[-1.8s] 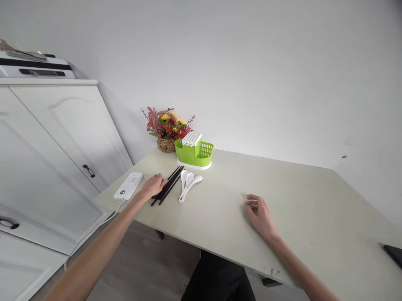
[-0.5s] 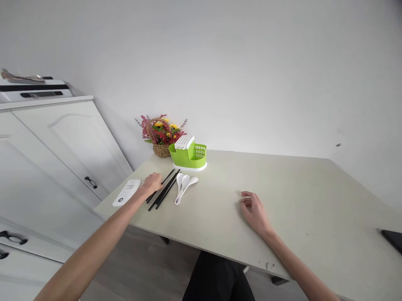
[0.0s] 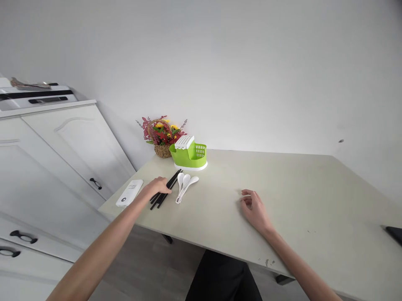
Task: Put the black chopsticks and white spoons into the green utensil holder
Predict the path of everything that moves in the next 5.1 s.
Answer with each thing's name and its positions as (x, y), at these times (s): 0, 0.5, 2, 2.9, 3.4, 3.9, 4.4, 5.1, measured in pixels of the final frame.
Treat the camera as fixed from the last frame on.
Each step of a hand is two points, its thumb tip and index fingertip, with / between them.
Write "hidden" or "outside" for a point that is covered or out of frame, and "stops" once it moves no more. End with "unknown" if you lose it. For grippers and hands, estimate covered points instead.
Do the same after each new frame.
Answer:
pair of black chopsticks: (166, 186) (164, 178) (213, 190) (204, 195) stops
pair of black chopsticks: (167, 188) (165, 179) (214, 190) (209, 197) stops
pair of black chopsticks: (168, 190) (166, 180) (215, 191) (215, 202) stops
white spoon: (188, 186) (188, 186) (188, 186) (190, 181) (188, 179) (200, 176) (247, 193) (250, 198)
white spoon: (185, 184) (185, 184) (185, 184) (186, 180) (184, 178) (197, 174) (243, 189) (244, 192)
white spoon: (180, 184) (180, 184) (180, 184) (180, 178) (181, 178) (195, 175) (240, 189) (239, 191)
left hand: (169, 193)/(165, 188) (163, 192)/(161, 185) (204, 205)/(210, 195) (187, 187)/(177, 183) (184, 186)/(179, 188) (196, 185)/(193, 187) (239, 203)/(235, 205) (238, 202)/(235, 205)
right hand: (242, 200)/(242, 194) (243, 201)/(241, 194) (242, 199)/(241, 193) (244, 199)/(241, 193) (244, 199)/(242, 193) (246, 197)/(245, 192) (256, 191)/(253, 190) (259, 194)/(254, 190)

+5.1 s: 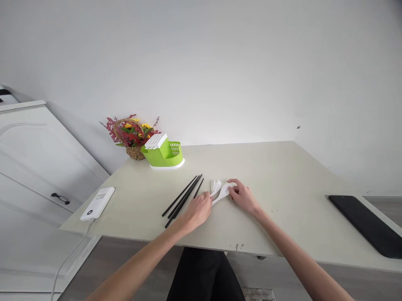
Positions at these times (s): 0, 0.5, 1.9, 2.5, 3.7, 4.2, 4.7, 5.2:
green utensil holder: (164, 153) (164, 153) (164, 156) (183, 154) (209, 157) stops
pair of black chopsticks: (180, 196) (180, 196) (180, 196) (180, 196) (183, 194) (180, 192) (186, 180) (185, 174)
white spoon: (224, 192) (224, 195) (223, 205) stops
white spoon: (217, 188) (219, 190) (216, 199) stops
white spoon: (213, 187) (215, 190) (212, 198) stops
left hand: (211, 198)/(210, 202) (212, 202)/(212, 201) (155, 144)/(154, 138) (179, 141)/(180, 137) (180, 199)/(177, 199) (179, 195)/(174, 200) (179, 186)/(178, 189) (179, 181)/(181, 181)
right hand: (230, 188)/(226, 185) (230, 190)/(229, 185) (233, 186)/(234, 185) (235, 184)/(235, 184) (235, 186)/(236, 184) (235, 186)/(236, 185) (232, 178)/(233, 178) (171, 163)/(178, 163)

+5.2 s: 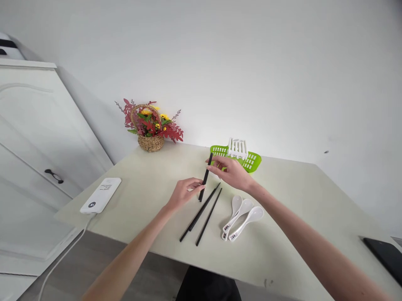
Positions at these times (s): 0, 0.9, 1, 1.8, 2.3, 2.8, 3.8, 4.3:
pair of black chopsticks: (205, 177) (221, 125) (221, 128) (242, 149) stops
pair of black chopsticks: (205, 207) (205, 207) (205, 207) (205, 207) (205, 207) (206, 204) (197, 183) (192, 185)
left hand: (205, 186)/(205, 186) (199, 187)/(197, 182) (199, 186)/(197, 183) (199, 185)/(198, 187) (203, 200)/(200, 202) (206, 210)/(198, 216) (195, 194)/(197, 198) (193, 196)/(194, 198)
right hand: (207, 166)/(209, 166) (228, 109)/(232, 117) (227, 112)/(232, 120) (224, 144)/(234, 134) (239, 148)/(245, 143) (248, 155)/(254, 143) (215, 170)/(215, 163) (190, 166)/(198, 173)

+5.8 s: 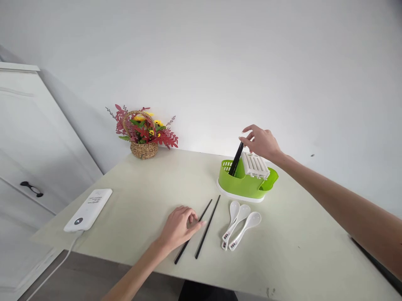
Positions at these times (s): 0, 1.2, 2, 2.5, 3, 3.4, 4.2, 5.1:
pair of black chopsticks: (201, 229) (194, 199) (203, 188) (208, 199) (212, 201) (249, 137) (237, 158) (239, 157)
left hand: (203, 222)/(196, 223) (192, 210)/(192, 212) (206, 201)/(205, 200) (210, 210)/(211, 209) (211, 220)/(212, 218) (201, 208)/(200, 206) (203, 208)/(202, 210) (205, 208)/(202, 211)
right hand: (241, 139)/(243, 134) (229, 187)/(221, 183) (216, 178)/(215, 163) (208, 188)/(209, 190) (216, 186)/(220, 195) (263, 114)/(261, 126) (243, 141)/(244, 141) (256, 219)/(265, 227)

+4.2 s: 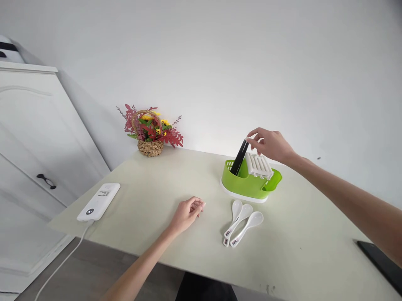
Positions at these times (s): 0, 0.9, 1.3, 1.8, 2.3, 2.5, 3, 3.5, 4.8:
white spoon: (247, 227) (248, 228) (267, 165) (245, 165) (241, 175) stops
white spoon: (241, 218) (241, 218) (241, 218) (241, 218) (241, 218) (241, 218) (240, 219) (255, 154) (231, 171)
right hand: (247, 140)/(248, 140) (258, 216)/(267, 225) (290, 154)/(287, 159) (259, 165)/(251, 166) (247, 174)/(242, 172) (254, 189)/(249, 187) (251, 212)/(251, 217) (274, 146)/(274, 147) (246, 204)/(242, 204)

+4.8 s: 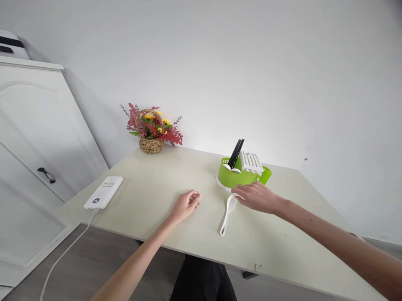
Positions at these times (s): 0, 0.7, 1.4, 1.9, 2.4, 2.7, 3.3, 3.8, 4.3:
white spoon: (228, 212) (225, 214) (212, 196) (227, 151) (224, 150) (224, 153) (224, 158) stops
left hand: (202, 196)/(201, 199) (201, 196)/(201, 199) (206, 203)/(206, 211) (200, 194)/(203, 201) (201, 197)/(201, 205) stops
right hand: (239, 195)/(235, 195) (239, 202)/(233, 203) (221, 195)/(215, 188) (234, 148)/(231, 144) (220, 152)/(222, 149) (215, 163)/(219, 160) (242, 157)/(241, 155) (231, 156)/(227, 152) (222, 156)/(221, 152)

